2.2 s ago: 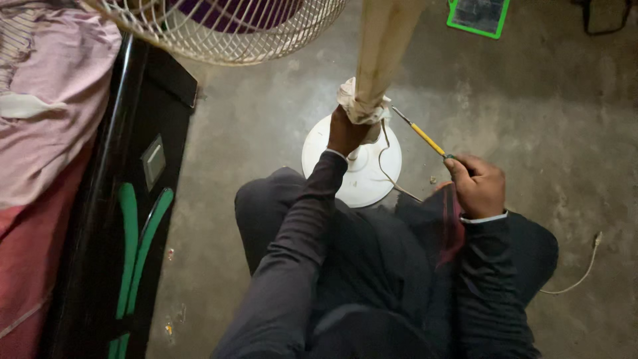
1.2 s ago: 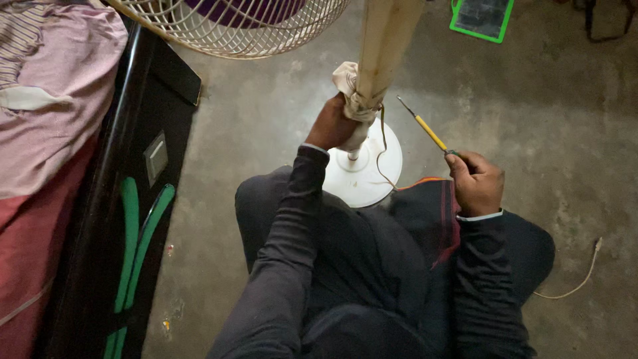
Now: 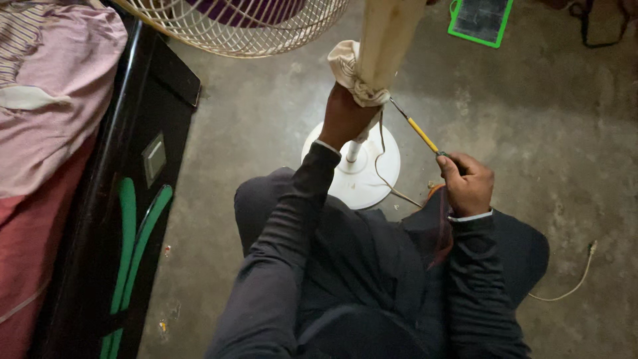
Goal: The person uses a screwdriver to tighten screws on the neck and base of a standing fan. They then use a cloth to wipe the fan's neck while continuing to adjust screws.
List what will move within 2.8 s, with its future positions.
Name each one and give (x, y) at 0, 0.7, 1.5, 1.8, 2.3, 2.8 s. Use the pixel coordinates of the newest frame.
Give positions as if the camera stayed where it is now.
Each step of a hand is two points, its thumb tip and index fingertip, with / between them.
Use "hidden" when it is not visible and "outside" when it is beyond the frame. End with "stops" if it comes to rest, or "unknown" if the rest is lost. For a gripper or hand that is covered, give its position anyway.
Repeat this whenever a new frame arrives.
screwdriver with yellow shaft and green handle: (428, 141) (429, 139) (428, 139) (427, 141) (427, 141) (450, 136)
off-white cloth: (353, 74) (369, 43) (375, 29) (383, 12) (383, 33) (362, 71)
left hand: (389, 97)/(370, 71) (403, 44)/(373, 17) (400, 7)/outside (420, 26)/(396, 4) (411, 67)/(420, 38) (397, 99)/(398, 86)
right hand: (442, 156)/(443, 157) (445, 155)/(445, 155) (443, 156)/(445, 157) (442, 157)/(445, 157) (440, 157)/(444, 157) (463, 156)/(462, 159)

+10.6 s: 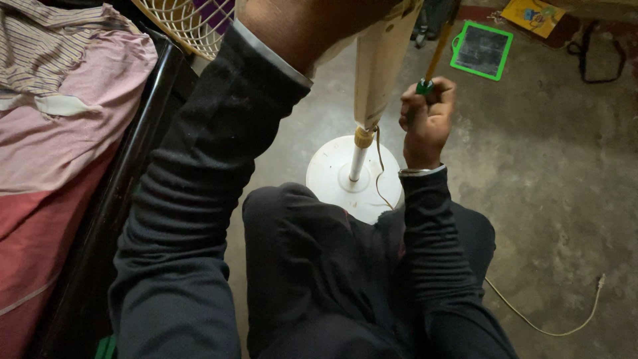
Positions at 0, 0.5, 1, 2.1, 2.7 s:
screwdriver with yellow shaft and green handle: (435, 62) (436, 61) (439, 66) (431, 76) (433, 80)
right hand: (421, 94)/(423, 89) (422, 93)/(428, 91) (428, 101)/(428, 99) (435, 107)/(417, 97) (432, 108)/(429, 103)

